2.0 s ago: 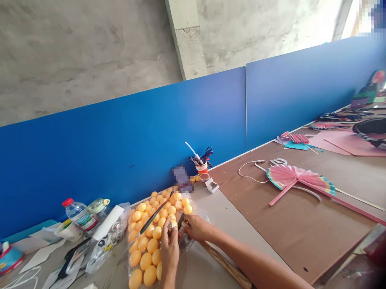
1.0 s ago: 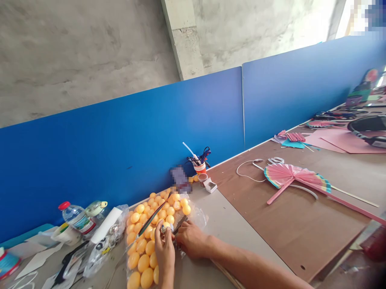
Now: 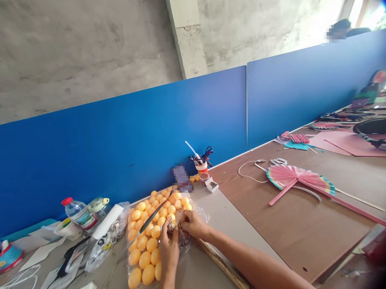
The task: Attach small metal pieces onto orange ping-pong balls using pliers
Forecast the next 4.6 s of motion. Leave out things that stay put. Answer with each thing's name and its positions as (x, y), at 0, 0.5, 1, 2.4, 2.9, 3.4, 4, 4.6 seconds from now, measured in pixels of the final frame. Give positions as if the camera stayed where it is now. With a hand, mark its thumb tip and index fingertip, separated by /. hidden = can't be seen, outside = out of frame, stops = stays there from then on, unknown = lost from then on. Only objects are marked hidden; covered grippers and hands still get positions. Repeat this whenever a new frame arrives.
right hand: (184, 230)/(184, 225) (182, 227)/(181, 224) (179, 218)/(180, 220) (179, 224)/(180, 223) stops

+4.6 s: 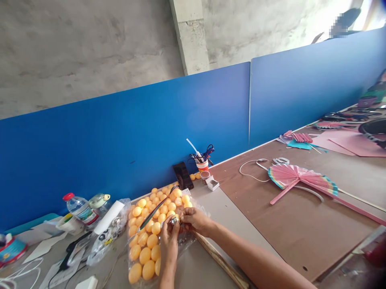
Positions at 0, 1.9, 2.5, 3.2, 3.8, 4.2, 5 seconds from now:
orange ping-pong ball studded with metal pieces: (174, 220) hidden (165, 220) (166, 221) (164, 226) stops
right hand: (178, 220)/(182, 219) (179, 216)/(184, 216) (180, 233)/(180, 230) (183, 232)/(180, 230) (181, 246)/(179, 241) (179, 254)/(176, 244) (185, 233)/(181, 235)

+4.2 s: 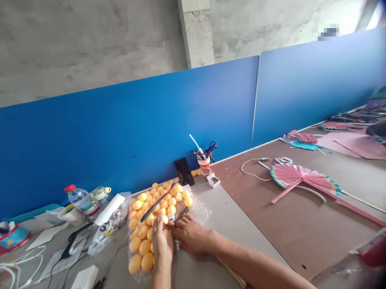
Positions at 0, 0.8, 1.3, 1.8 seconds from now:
right hand: (178, 247)/(176, 238) (184, 227)/(181, 229) (181, 227)/(179, 226) (186, 212)/(185, 216)

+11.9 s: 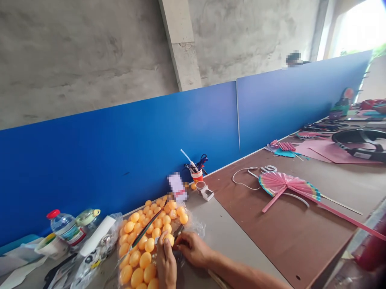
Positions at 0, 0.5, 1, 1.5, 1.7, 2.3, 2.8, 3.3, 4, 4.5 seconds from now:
orange ping-pong ball studded with metal pieces: hidden (172, 243) (180, 234) (181, 234) (181, 235) (180, 232) (179, 235) (157, 235) (167, 234) (170, 235)
right hand: (182, 250)/(175, 250) (181, 259)/(172, 237) (181, 245)/(177, 234) (183, 244)/(178, 233) (182, 244)/(178, 233) (181, 227)/(182, 234) (181, 231)/(181, 235) (185, 253)/(179, 252) (187, 234)/(185, 233) (184, 230)/(185, 229)

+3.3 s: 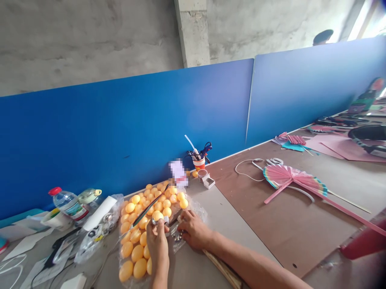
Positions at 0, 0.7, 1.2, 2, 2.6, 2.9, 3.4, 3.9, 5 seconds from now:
orange ping-pong ball studded with metal pieces: (157, 218) (167, 217) (169, 218) (174, 219) stops
left hand: (159, 217)/(161, 221) (169, 219)/(164, 212) unknown
right hand: (183, 234)/(177, 233) (186, 218)/(184, 217) (183, 215)/(184, 213) (184, 213)/(185, 214) (191, 216)/(191, 210) (186, 210)/(186, 209) (186, 212)/(184, 211) (183, 217)/(185, 215) (180, 221)/(183, 223)

